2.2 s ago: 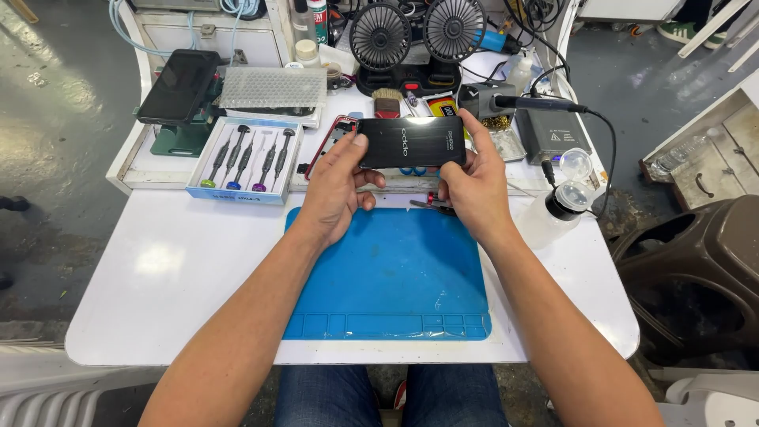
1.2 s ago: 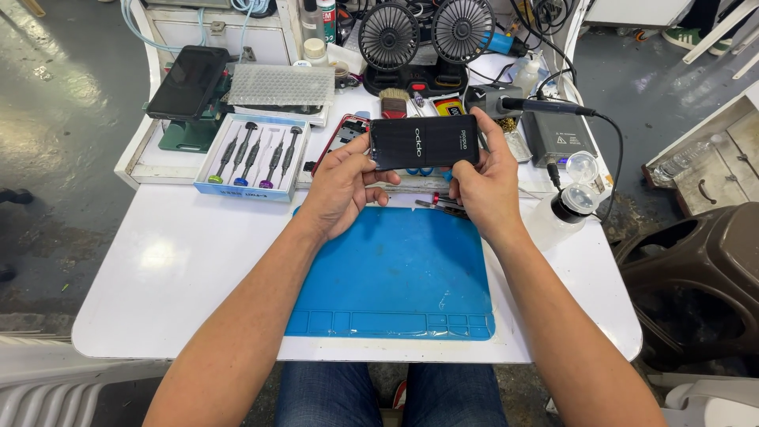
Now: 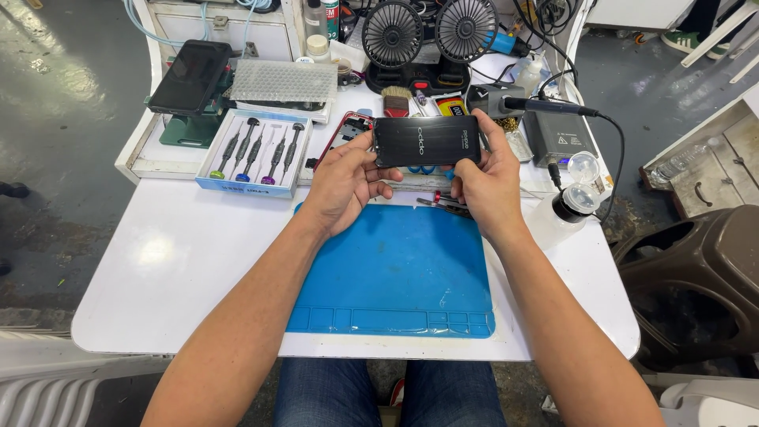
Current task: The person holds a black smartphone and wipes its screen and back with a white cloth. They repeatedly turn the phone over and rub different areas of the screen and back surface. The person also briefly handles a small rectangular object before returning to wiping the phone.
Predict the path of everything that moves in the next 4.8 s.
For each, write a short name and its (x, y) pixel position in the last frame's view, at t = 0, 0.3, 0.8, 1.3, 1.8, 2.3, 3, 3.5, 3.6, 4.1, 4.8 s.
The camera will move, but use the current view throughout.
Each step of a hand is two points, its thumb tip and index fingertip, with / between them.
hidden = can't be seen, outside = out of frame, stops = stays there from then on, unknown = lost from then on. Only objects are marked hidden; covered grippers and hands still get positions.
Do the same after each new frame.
left hand: (376, 157)/(395, 131) (375, 149)/(392, 129) (376, 139)/(391, 124) (381, 146)/(387, 119) (366, 132)/(365, 123) (369, 139)/(364, 145) (364, 132)/(370, 136) (373, 142)/(375, 152) (371, 146)/(374, 154) (366, 145)/(371, 149) (353, 131)/(359, 144)
right hand: (461, 171)/(475, 113) (459, 172)/(473, 113) (461, 172)/(477, 114) (433, 186)/(449, 125) (438, 187)/(455, 131) (434, 189)/(451, 134) (442, 178)/(468, 125) (434, 181)/(459, 127) stops

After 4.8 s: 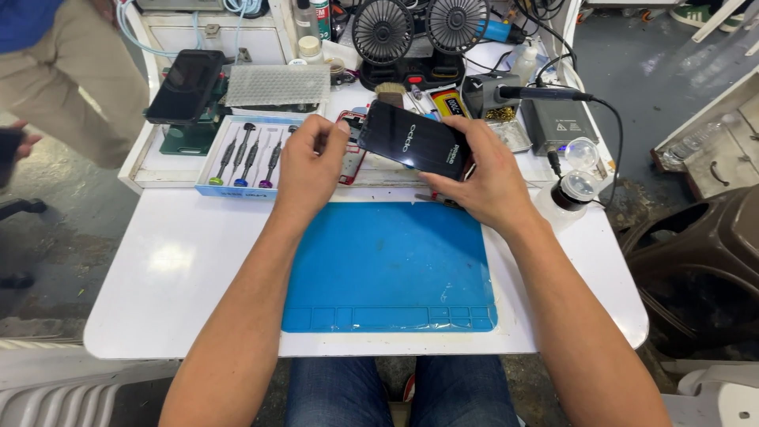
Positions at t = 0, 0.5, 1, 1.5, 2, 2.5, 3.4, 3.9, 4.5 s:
black Oppo smartphone: (415, 141) (405, 139) (397, 143) (385, 145) (388, 144) (387, 141) (381, 139) stops
left hand: (340, 125)/(347, 138) (390, 155)/(360, 102) (407, 171)/(403, 141) (405, 172)/(395, 125) (406, 174)/(385, 122) (415, 162)/(408, 146) (400, 166)/(383, 160) (396, 166)/(387, 162) (398, 162)/(390, 155)
right hand: (425, 175)/(443, 119) (417, 174)/(430, 127) (415, 179)/(423, 126) (407, 175)/(428, 117) (404, 173)/(432, 107) (399, 170)/(428, 104) stops

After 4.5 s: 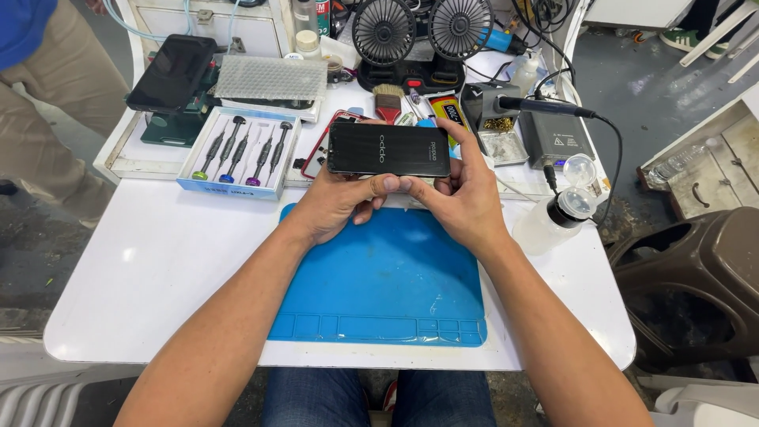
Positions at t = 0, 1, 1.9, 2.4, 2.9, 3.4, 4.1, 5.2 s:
left hand: (406, 177)/(398, 170) (354, 132)/(406, 155) (348, 126)/(400, 148) (350, 126)/(401, 149) (354, 126)/(402, 155) (354, 125)/(406, 152) (353, 127)/(406, 153) (369, 133)/(414, 157)
right hand: (403, 182)/(440, 121) (425, 160)/(417, 145) (392, 208)/(412, 142) (398, 205)/(416, 141) (399, 201)/(417, 142) (401, 200)/(417, 142) (400, 199)/(418, 142) (411, 188)/(422, 146)

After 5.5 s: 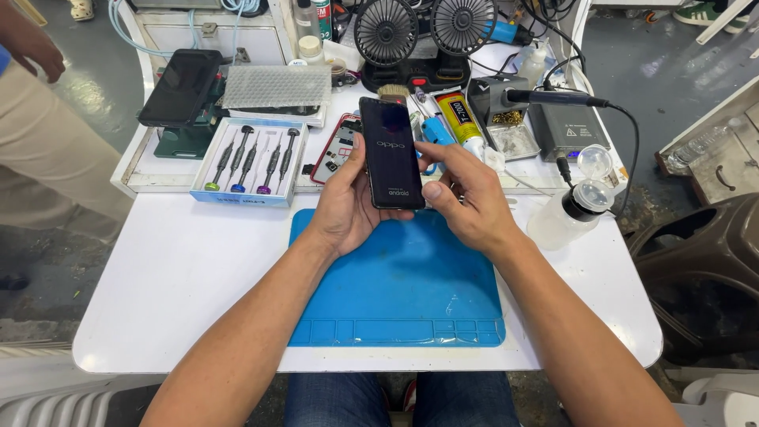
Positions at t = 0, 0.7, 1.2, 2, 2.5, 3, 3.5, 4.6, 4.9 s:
black Oppo smartphone: (393, 154) (402, 147) (416, 164) (409, 165) (407, 165) (412, 175) (409, 174) (408, 179) (406, 180)
left hand: (357, 132)/(407, 154) (418, 165)/(399, 132) (430, 192)/(418, 143) (424, 192)/(424, 141) (422, 194)/(418, 143) (430, 203)/(419, 143) (426, 202)/(415, 140) (426, 204)/(422, 147) (422, 204)/(424, 154)
right hand: (423, 179)/(415, 144) (459, 159)/(427, 136) (444, 144)/(440, 151) (428, 151)/(425, 152) (428, 152)/(423, 147) (432, 146)/(427, 151) (430, 150)/(427, 146) (428, 156)/(442, 107) (432, 164)/(438, 127)

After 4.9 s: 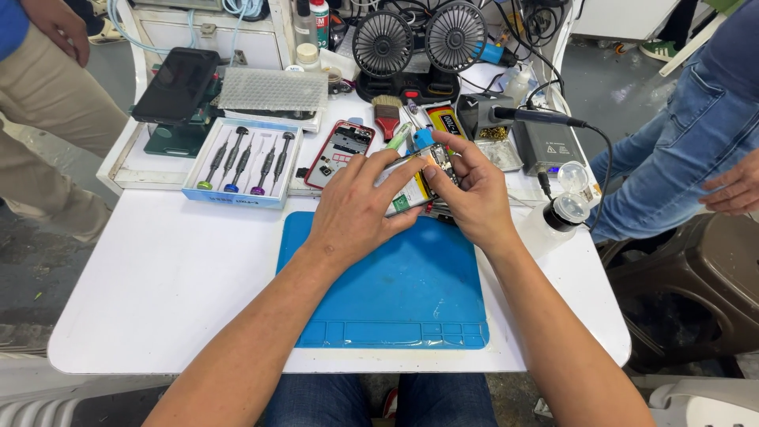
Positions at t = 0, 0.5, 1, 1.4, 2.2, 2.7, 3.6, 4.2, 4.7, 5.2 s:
black Oppo smartphone: (404, 184) (400, 186) (400, 182) (397, 176) (402, 178) (401, 183) (395, 175) (399, 166) (384, 164) (388, 166)
left hand: (419, 207)/(424, 159) (415, 212)/(428, 163) (414, 207)/(425, 158) (405, 202)/(417, 156) (411, 204)/(421, 156) (412, 207)/(425, 160) (411, 200)/(412, 151) (412, 189)/(408, 140) (362, 141)/(403, 153) (364, 137)/(398, 153)
right hand: (430, 169)/(436, 135) (425, 175)/(434, 132) (432, 171)/(434, 134) (420, 181)/(422, 139) (421, 176)/(425, 125) (428, 176)/(427, 141) (419, 180)/(427, 131) (445, 166)/(444, 123) (428, 171)/(428, 145) (420, 175)/(416, 162)

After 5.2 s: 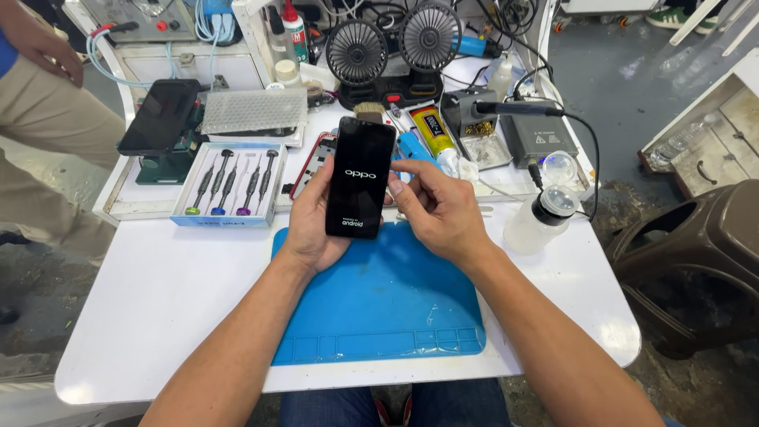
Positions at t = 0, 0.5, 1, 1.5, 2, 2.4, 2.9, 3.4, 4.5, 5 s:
black Oppo smartphone: (359, 178) (355, 179) (353, 179) (351, 178) (345, 174) (348, 174) (350, 176) (339, 169) (347, 174) (346, 174)
left hand: (332, 152)/(367, 164) (329, 151)/(364, 164) (330, 150)/(360, 162) (327, 151)/(359, 153) (316, 152)/(358, 154) (320, 159)/(359, 153) (323, 160)/(355, 154) (307, 156)/(353, 152) (322, 164)/(354, 156) (317, 162)/(353, 154)
right hand: (394, 183)/(390, 170) (394, 180)/(387, 171) (392, 178)/(385, 169) (386, 180)/(381, 170) (357, 220)/(373, 157) (352, 225)/(369, 159) (349, 225)/(371, 157) (354, 216)/(373, 153) (349, 223)/(371, 154) (348, 224)/(372, 155)

